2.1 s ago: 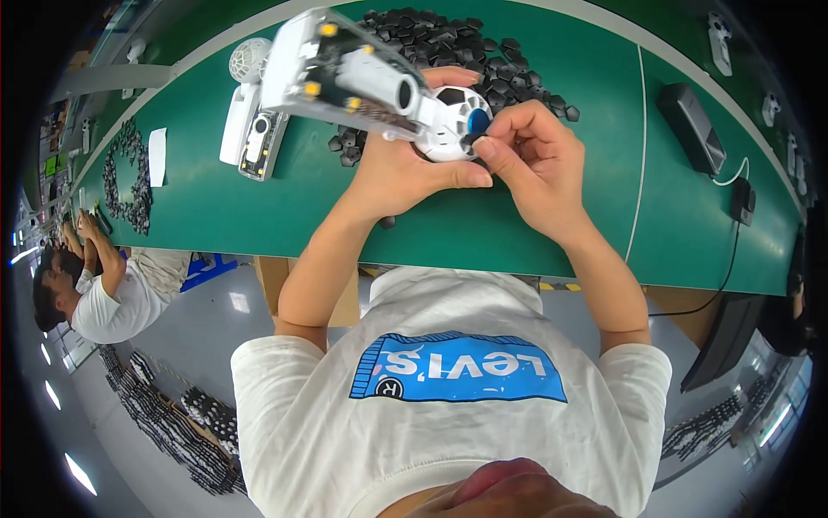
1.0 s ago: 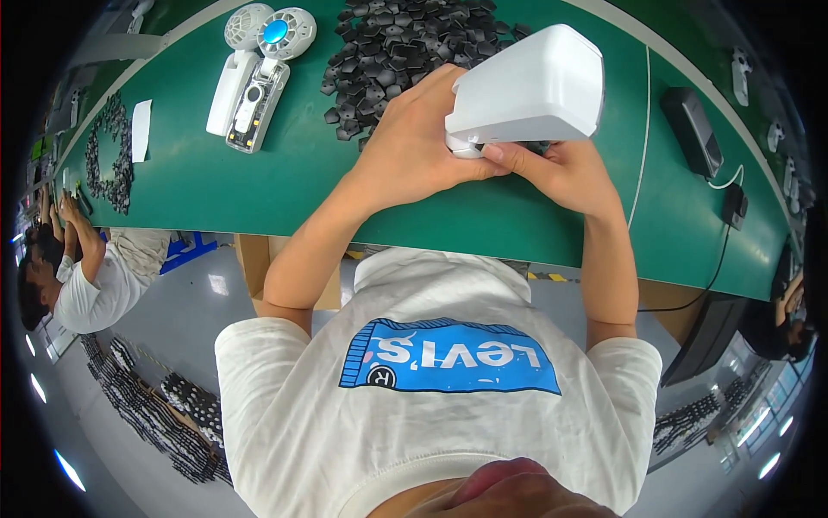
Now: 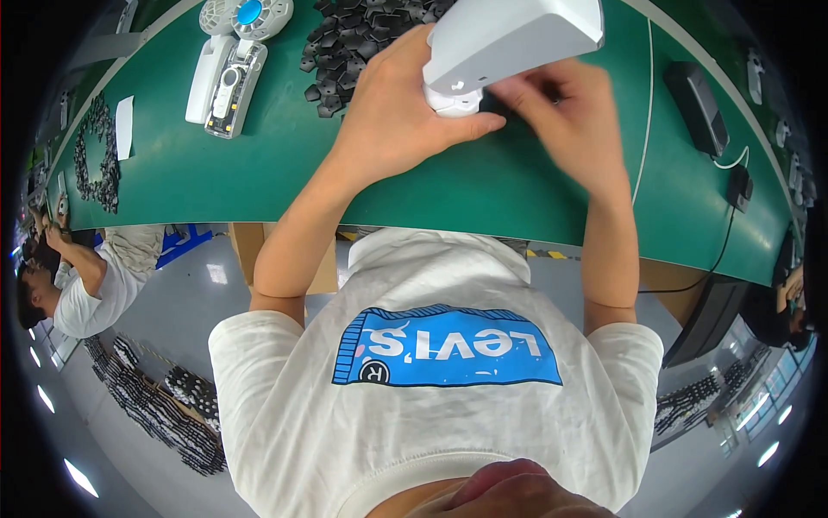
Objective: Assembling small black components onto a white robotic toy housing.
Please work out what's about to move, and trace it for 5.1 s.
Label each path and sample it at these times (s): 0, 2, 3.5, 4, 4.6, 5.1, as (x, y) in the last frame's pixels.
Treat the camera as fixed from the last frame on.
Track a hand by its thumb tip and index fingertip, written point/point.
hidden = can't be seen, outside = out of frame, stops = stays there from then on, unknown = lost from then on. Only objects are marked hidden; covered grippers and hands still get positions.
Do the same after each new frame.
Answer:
white handheld fan with soccer-ball head: (492, 54) (413, 41) (470, 54) (465, 50) (499, 62) (461, 61)
black pentagon piece: hidden (523, 50) (495, 104) (491, 93) (473, 107) hidden
left hand: (490, 121)/(470, 55) (493, 100)/(455, 31) (497, 124)/(484, 58) (517, 126)/(466, 32) (502, 146)/(481, 84) (494, 99)/(492, 56)
right hand: (498, 84)/(510, 77) (533, 52)/(523, 34) (501, 112)/(512, 101) (495, 91)/(503, 89) (476, 101)/(496, 111) (506, 97)/(502, 55)

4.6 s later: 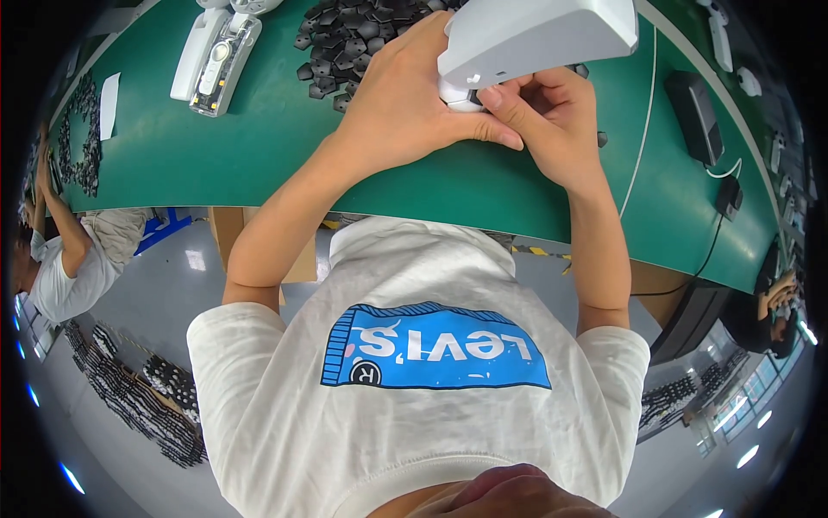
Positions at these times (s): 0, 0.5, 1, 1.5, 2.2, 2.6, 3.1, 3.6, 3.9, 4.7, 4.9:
white handheld fan with soccer-ball head: (505, 54) (468, 49) (473, 50) (443, 29) (425, 17) (402, 2) outside outside (399, 2) (412, 11) (412, 11)
black pentagon piece: hidden hidden hidden hidden hidden hidden hidden hidden (490, 93) (474, 102) (472, 100)
left hand: (501, 139)/(483, 75) (500, 91)/(500, 47) (509, 104)/(513, 69) (497, 62)/(494, 30) (457, 20)/(460, 5) outside outside outside (424, 4)/(435, 1) (437, 14)/(448, 14) (441, 14)/(455, 19)
right hand: (480, 91)/(498, 103) (513, 89)/(509, 47) (470, 114)/(478, 38) (510, 87)/(524, 31) (552, 113)/(564, 104) (527, 64)/(538, 55) (503, 65)/(517, 56) (506, 83)/(524, 83) (502, 99)/(522, 95) (477, 110)/(486, 100) (477, 109)/(486, 102)

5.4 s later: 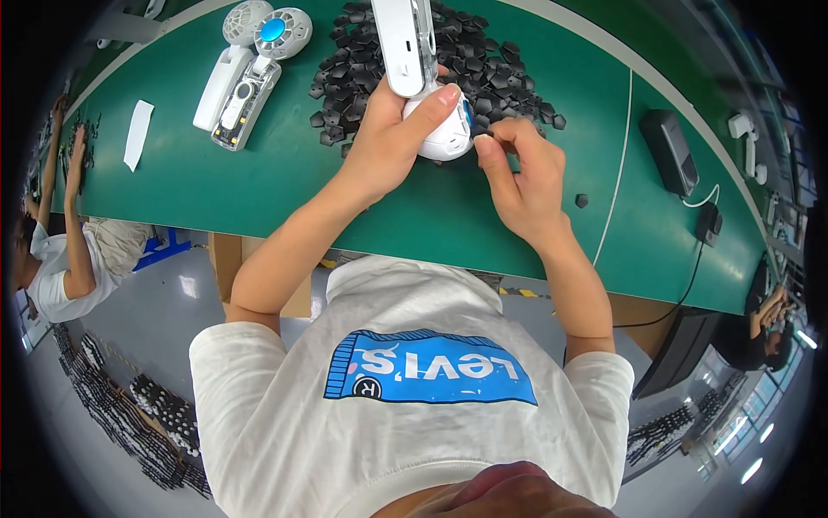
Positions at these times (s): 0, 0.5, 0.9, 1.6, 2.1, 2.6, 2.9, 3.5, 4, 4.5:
white handheld fan with soccer-ball head: (418, 75) (421, 76) (429, 81) (457, 92) (464, 89) (418, 71) (405, 56) (363, 39) (363, 50) (388, 84)
white handheld fan: hidden hidden hidden (638, 13) (638, 13) (638, 13) (638, 13) (674, 36) (600, 22) (600, 22)
black pentagon piece: (484, 135) (457, 149) (463, 158) (474, 185) (481, 184) hidden hidden hidden hidden hidden
left hand: (450, 89)/(445, 72) (458, 99)/(443, 74) (471, 115)/(452, 87) (490, 211)/(467, 100) (495, 207)/(473, 101) (472, 199)/(468, 108) (435, 149)/(427, 70) (439, 139)/(417, 48) (427, 107)/(408, 48) (439, 126)/(426, 62)
right hand: (479, 135)/(490, 137) (460, 153)/(475, 161) (464, 162)/(485, 169) (472, 189)/(508, 177) (470, 187)/(513, 187) (495, 179)/(512, 168) (540, 122)/(558, 100) (657, 43)/(666, 21) (639, 177)/(591, 111) (627, 295)/(597, 246)

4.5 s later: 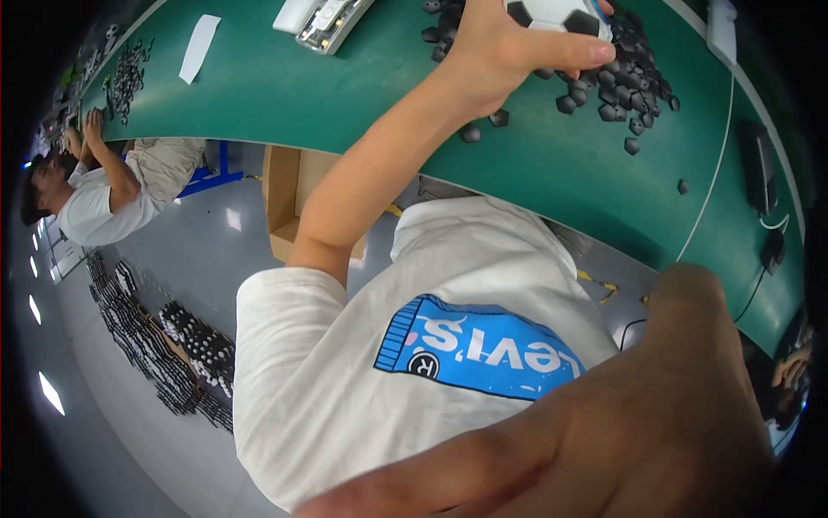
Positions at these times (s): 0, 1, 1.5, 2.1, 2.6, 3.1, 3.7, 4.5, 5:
white handheld fan with soccer-ball head: (550, 10) (567, 25) (595, 51) hidden hidden hidden (594, 60) (596, 53) (557, 9)
black pentagon piece: hidden hidden hidden hidden hidden hidden hidden (622, 89) (588, 93)
left hand: (609, 66)/(585, 4) (630, 75)/(603, 15) (639, 95)/(616, 30) (636, 92)/(617, 29) (640, 91)/(620, 29) (638, 98)/(621, 40) (591, 6)/outside (615, 58)/(593, 18) (605, 49)/(573, 15)
right hand: (733, 293)/(717, 236) (721, 352)/(715, 326) (726, 342)/(718, 313) (602, 444)/(577, 380) (489, 480)/(457, 405) (603, 468)/(581, 419) (630, 73)/(637, 52) (611, 96)/(628, 84) (592, 103)/(608, 100)

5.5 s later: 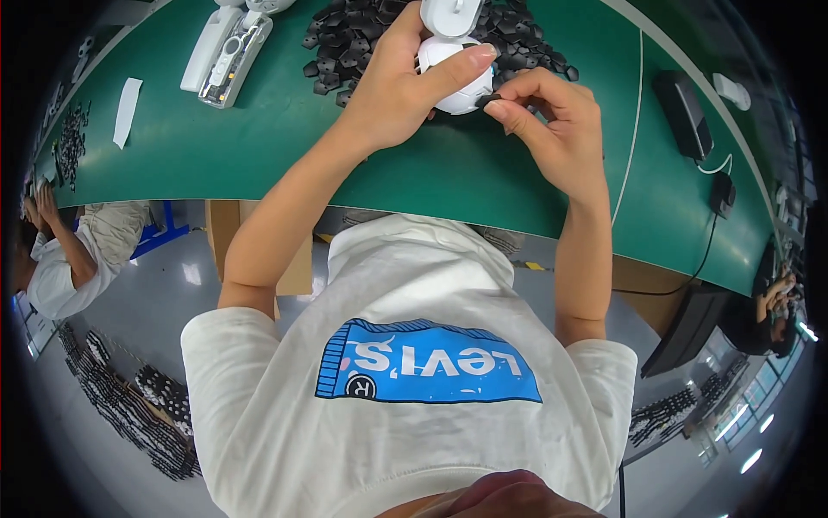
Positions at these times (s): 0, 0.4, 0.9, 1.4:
white handheld fan with soccer-ball head: (454, 36) (466, 44) (470, 53) outside
black pentagon piece: (486, 101) (480, 110) (496, 122) hidden
left hand: (482, 57)/(466, 21) (492, 79)/(482, 26) (510, 155)/(496, 54) (519, 111)/(500, 28)
right hand: (484, 110)/(497, 104) (485, 116)/(500, 107) (479, 134)/(485, 58) (525, 117)/(510, 28)

